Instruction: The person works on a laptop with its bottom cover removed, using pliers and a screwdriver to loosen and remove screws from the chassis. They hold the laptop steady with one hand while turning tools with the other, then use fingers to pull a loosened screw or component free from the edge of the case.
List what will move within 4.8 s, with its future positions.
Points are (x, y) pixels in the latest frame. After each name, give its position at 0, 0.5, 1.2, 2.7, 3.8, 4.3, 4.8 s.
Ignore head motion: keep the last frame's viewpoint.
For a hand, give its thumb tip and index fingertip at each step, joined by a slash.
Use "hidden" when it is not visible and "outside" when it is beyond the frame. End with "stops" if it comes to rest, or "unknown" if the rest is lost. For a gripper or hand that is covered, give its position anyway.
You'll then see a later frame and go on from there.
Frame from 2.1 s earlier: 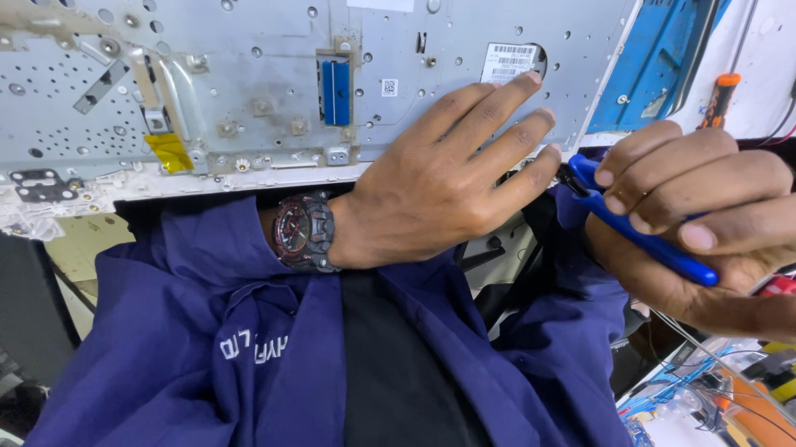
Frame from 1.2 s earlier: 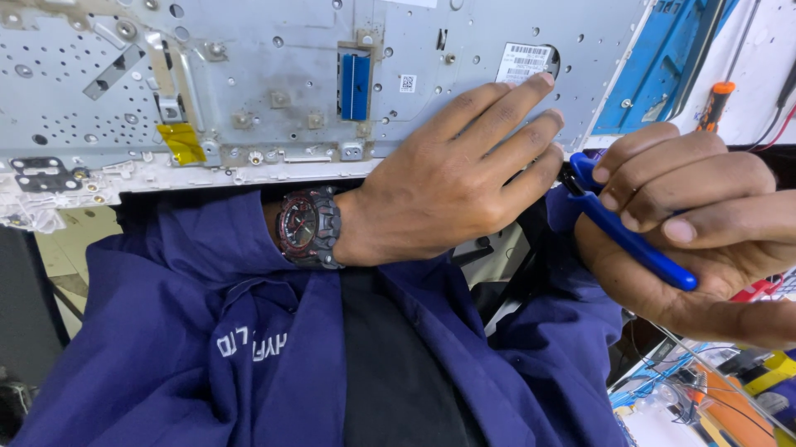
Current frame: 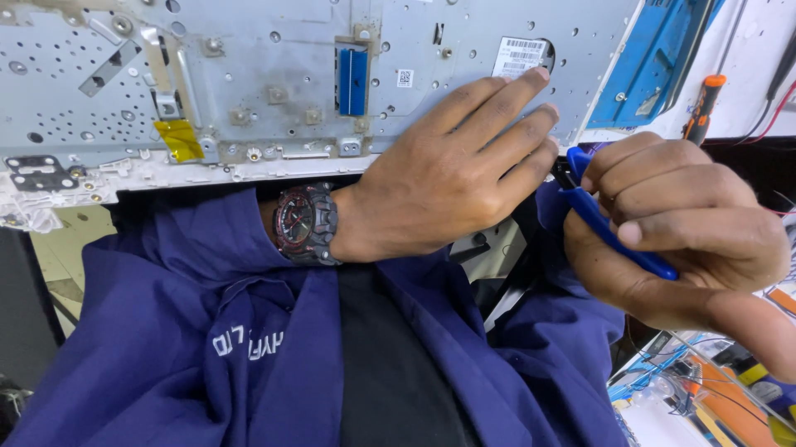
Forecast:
blue-handled cutting pliers: (592, 204) (635, 198) (628, 243) (630, 149) (625, 153) (723, 125) outside
left hand: (548, 146)/(542, 147) (546, 163)/(542, 143) (564, 254)/(596, 210) (557, 131)/(540, 123) (553, 126)/(539, 125) (565, 145)/(550, 145) (590, 187)/(584, 158)
right hand: (775, 348)/(646, 233) outside/(772, 218) (574, 257)/(637, 208) (635, 140)/(625, 112) (607, 150)/(623, 108) (670, 129)/(739, 87) unknown

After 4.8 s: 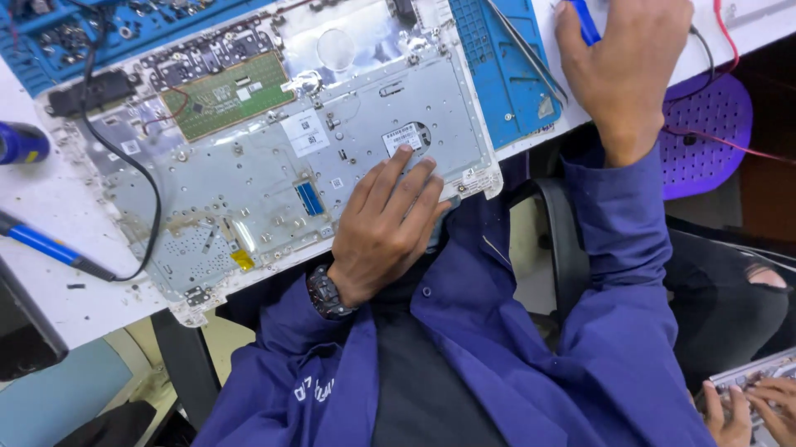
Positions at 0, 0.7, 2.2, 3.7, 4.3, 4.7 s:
blue-handled cutting pliers: (509, 89) (554, 29) stops
metal tweezers: (525, 47) (525, 47) (547, 237) (528, 219) stops
left hand: (449, 197)/(437, 182) (448, 202)/(437, 188) (450, 192)/(436, 176) (441, 178)/(433, 171) stops

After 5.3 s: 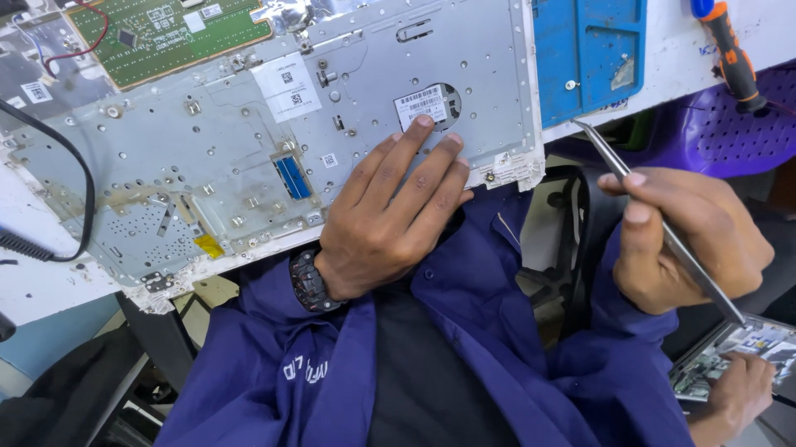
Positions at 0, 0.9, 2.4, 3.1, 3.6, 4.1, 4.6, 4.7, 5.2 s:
metal tweezers: (662, 223) (591, 264) (571, 261) (574, 264) (554, 275) (559, 273) (566, 272) (566, 271) (541, 280)
right hand: (637, 200)/(632, 181) (561, 251)/(551, 232) (540, 246)/(534, 232) (543, 249)/(536, 232) (529, 258)/(521, 241) (536, 251)/(525, 242) (539, 257)/(534, 237) (538, 256)/(530, 238) (518, 269)/(513, 247)

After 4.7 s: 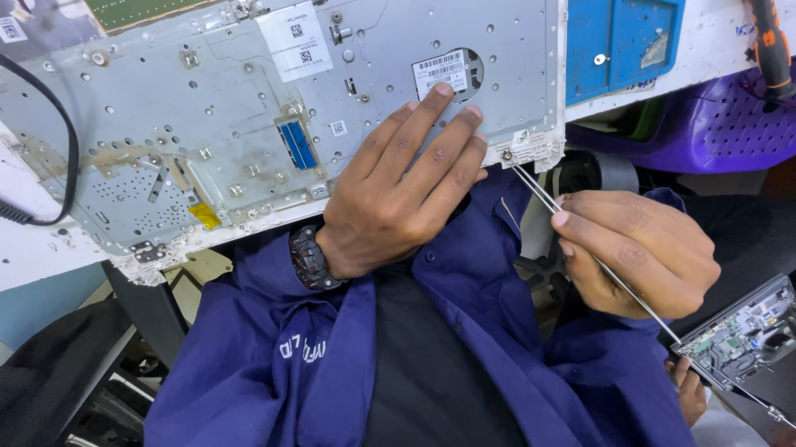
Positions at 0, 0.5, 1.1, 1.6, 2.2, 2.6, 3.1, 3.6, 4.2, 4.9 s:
metal tweezers: (595, 255) (570, 262) (597, 252) (680, 226) (670, 192) (618, 234) (632, 264) (554, 262) (529, 268) (527, 265)
left hand: (493, 164)/(480, 141) (493, 163)/(480, 142) (493, 164)/(482, 140) (494, 167)/(481, 141) (490, 160)/(479, 143) (489, 160)/(481, 141) (453, 148)/(457, 148) (449, 151)/(463, 123) (448, 155)/(461, 125) (454, 155)/(463, 126)
right hand: (565, 237)/(557, 218) (545, 250)/(538, 227) (572, 230)/(553, 212) (661, 210)/(650, 181) (646, 177)/(647, 149) (584, 223)/(574, 201) (614, 256)/(613, 232) (530, 244)/(556, 229) (505, 232)/(518, 220) (503, 233)/(516, 219)

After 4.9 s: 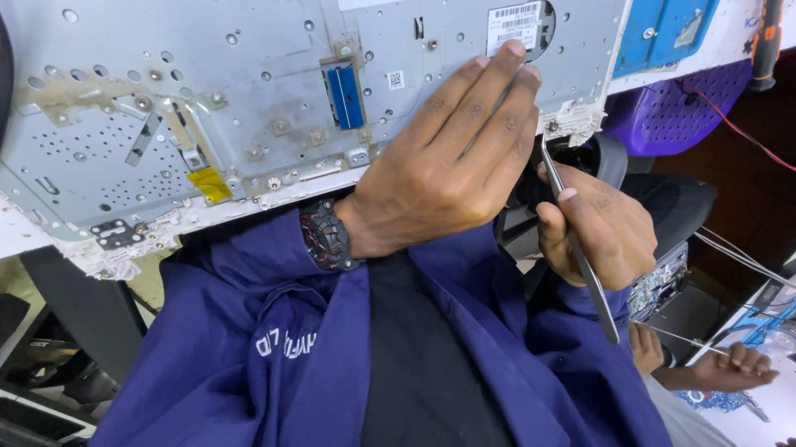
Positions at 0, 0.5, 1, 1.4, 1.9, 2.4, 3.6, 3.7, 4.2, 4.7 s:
metal tweezers: (578, 241) (563, 234) (573, 236) (575, 239) (577, 241) (577, 238) (575, 238) (576, 237) (584, 248) (589, 238)
left hand: (534, 120)/(534, 89) (532, 120)/(534, 93) (537, 118)/(536, 93) (534, 121)/(534, 95) (533, 120)/(533, 94) (534, 119)/(533, 97) (533, 117)/(534, 95) (532, 118)/(534, 95) (535, 118)/(537, 94) (562, 145)/(559, 102)
right hand: (551, 208)/(566, 193) (540, 207)/(553, 193) (548, 211)/(565, 195) (550, 210)/(564, 194) (551, 211)/(565, 196) (552, 212)/(569, 193) (545, 216)/(564, 181) (548, 213)/(562, 181) (571, 219)/(579, 196) (566, 209)/(576, 191)

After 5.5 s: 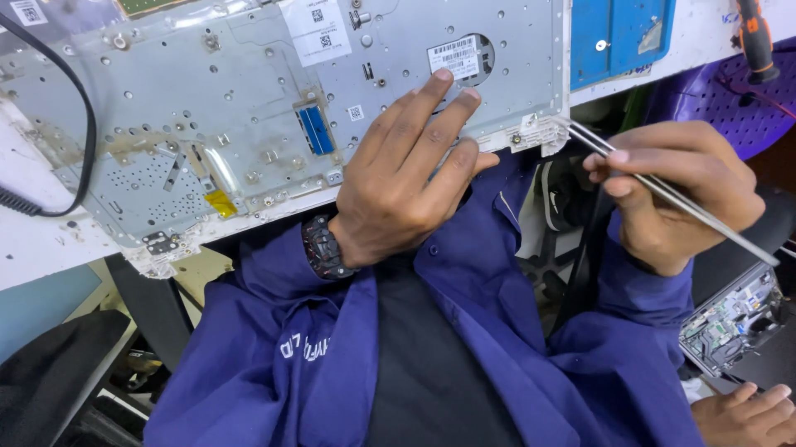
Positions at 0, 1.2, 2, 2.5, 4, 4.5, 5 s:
metal tweezers: (672, 192) (633, 131) (778, 198) outside hidden hidden outside
small metal piece: hidden hidden hidden hidden hidden outside (518, 118)
left hand: (506, 154)/(464, 149) (470, 124)/(471, 127) (480, 165)/(479, 164) (484, 171)/(481, 166) (468, 169)/(470, 139) (459, 159)/(465, 149) (473, 137)/(467, 140)
right hand: (609, 178)/(619, 156) (596, 146)/(582, 118) (745, 143)/(745, 127) (665, 10)/outside unknown

